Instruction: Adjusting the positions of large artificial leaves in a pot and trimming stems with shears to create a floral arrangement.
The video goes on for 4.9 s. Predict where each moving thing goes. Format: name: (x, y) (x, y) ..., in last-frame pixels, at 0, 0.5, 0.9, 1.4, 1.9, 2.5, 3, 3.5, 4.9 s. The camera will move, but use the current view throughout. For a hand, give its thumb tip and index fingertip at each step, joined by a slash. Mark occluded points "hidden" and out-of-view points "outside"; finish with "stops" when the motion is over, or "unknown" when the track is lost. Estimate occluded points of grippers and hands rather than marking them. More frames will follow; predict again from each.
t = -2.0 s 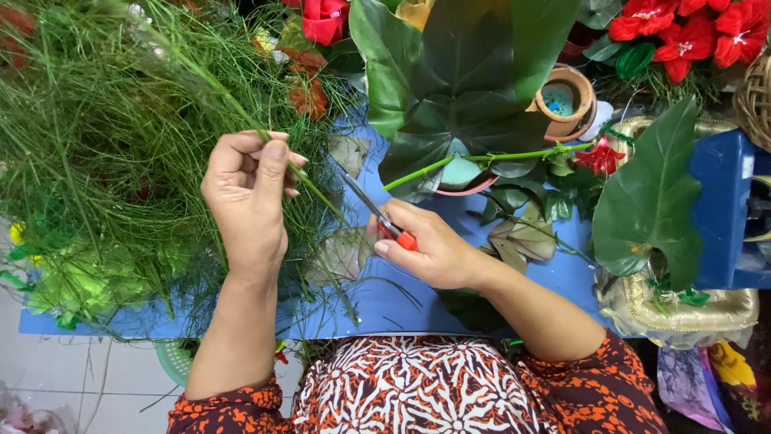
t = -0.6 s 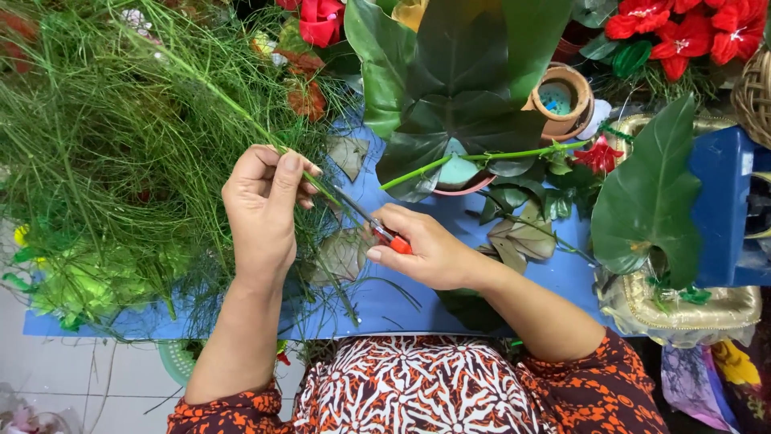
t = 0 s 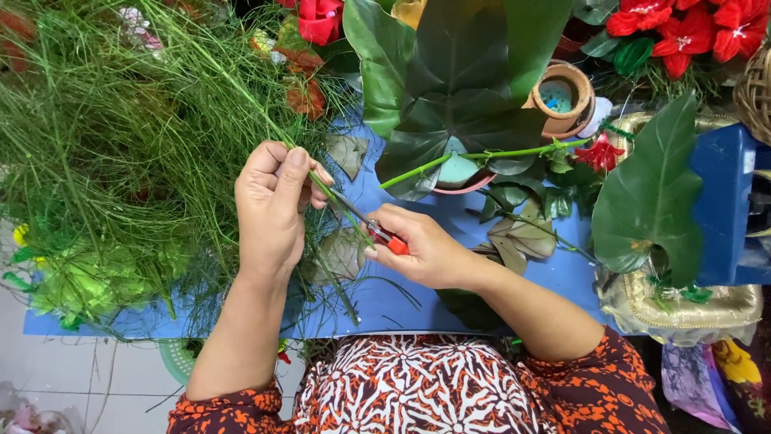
green stem with wispy foliage: (284, 139) (294, 137) (297, 140) (288, 140) (291, 147) (292, 147) (290, 157) (269, 144) (309, 148)
left hand: (299, 146)/(306, 165) (306, 147)/(311, 164) (308, 150)/(309, 166) (306, 151)/(305, 159) (318, 168)/(317, 168) (316, 184)/(316, 163) (323, 192)/(314, 184) (304, 172)/(291, 168) (322, 179)/(319, 165)
right hand: (365, 248)/(367, 241) (361, 244)/(363, 223) (356, 245)/(360, 222) (361, 242)/(363, 230) (365, 239)/(362, 241) (368, 237)/(363, 241) (365, 239)/(365, 244) (357, 250)/(362, 239) (356, 242)/(358, 218)

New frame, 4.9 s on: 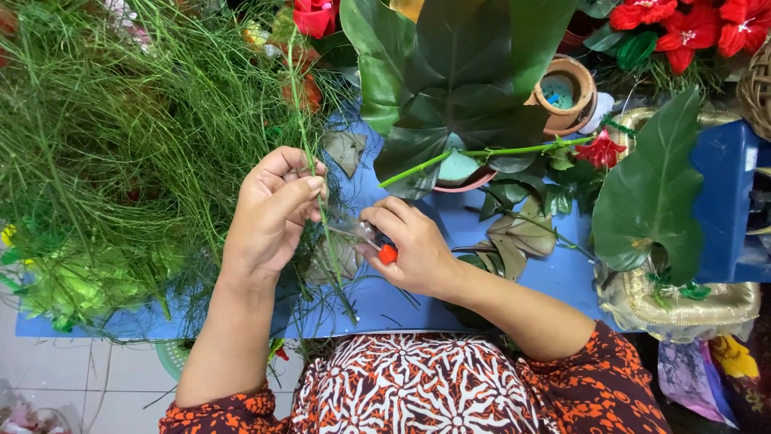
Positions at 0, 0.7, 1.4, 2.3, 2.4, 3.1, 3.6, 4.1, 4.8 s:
red-handled shears: (367, 235) (371, 233) (371, 221) (374, 214) (373, 214) (366, 221) stops
green stem with wispy foliage: (306, 147) (296, 142) (306, 155) (320, 156) (320, 156) (298, 159) (311, 158) (306, 160) (306, 168)
left hand: (319, 179)/(316, 165) (315, 180)/(313, 157) (322, 194)/(302, 176) (333, 191)/(321, 179) (333, 191)/(318, 177) (322, 190)/(289, 161) (332, 193)/(309, 173) (332, 197)/(315, 186) (324, 197)/(304, 185)
right hand: (354, 243)/(357, 218) (356, 246)/(365, 233) (356, 239)/(364, 238) (362, 229)/(367, 232) (361, 228)/(367, 232) (351, 238)/(358, 229) (352, 234)/(352, 221) (354, 234)/(358, 219) (353, 239)/(357, 225)

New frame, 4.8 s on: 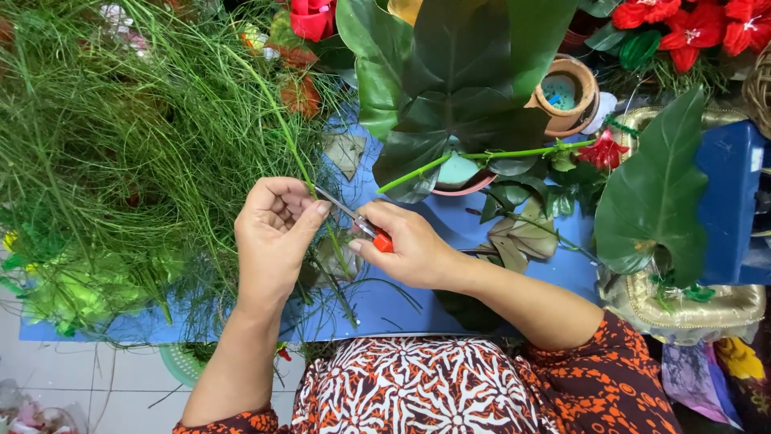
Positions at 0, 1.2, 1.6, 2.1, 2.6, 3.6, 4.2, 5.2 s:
green stem with wispy foliage: (304, 172) (310, 177) (323, 186) (327, 191) (325, 194) (326, 202) (329, 205) (339, 221)
left hand: (322, 201)/(302, 190) (331, 212)/(324, 192) (340, 227)/(334, 201) (342, 229)/(337, 209) (344, 228)/(338, 221) (342, 232)/(330, 230) (343, 232)/(333, 231) (350, 256)/(347, 233)
right hand: (352, 243)/(356, 229) (350, 239)/(357, 238) (352, 241)/(358, 246) (352, 240)/(352, 250) (351, 242)/(361, 255) (354, 242)/(359, 246) (353, 243)/(359, 251) (348, 235)/(356, 240)

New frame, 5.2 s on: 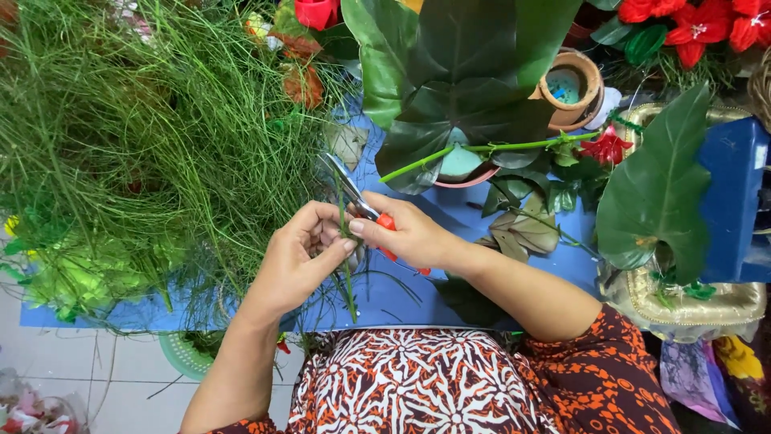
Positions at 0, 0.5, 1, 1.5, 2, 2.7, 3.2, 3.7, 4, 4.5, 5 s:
green stem with wispy foliage: (341, 210) (345, 220) (339, 214) (339, 208) (328, 202) (328, 199) (328, 199) (338, 205) stops
left hand: (351, 245)/(349, 222) (350, 261)/(350, 237) (349, 250)/(343, 231) (350, 243)/(341, 227) (344, 230)/(330, 216) (342, 224)/(327, 209) (341, 228)/(335, 212) (346, 241)/(347, 228) (349, 242)/(351, 234) (350, 240)/(350, 238) (353, 245)/(352, 241)

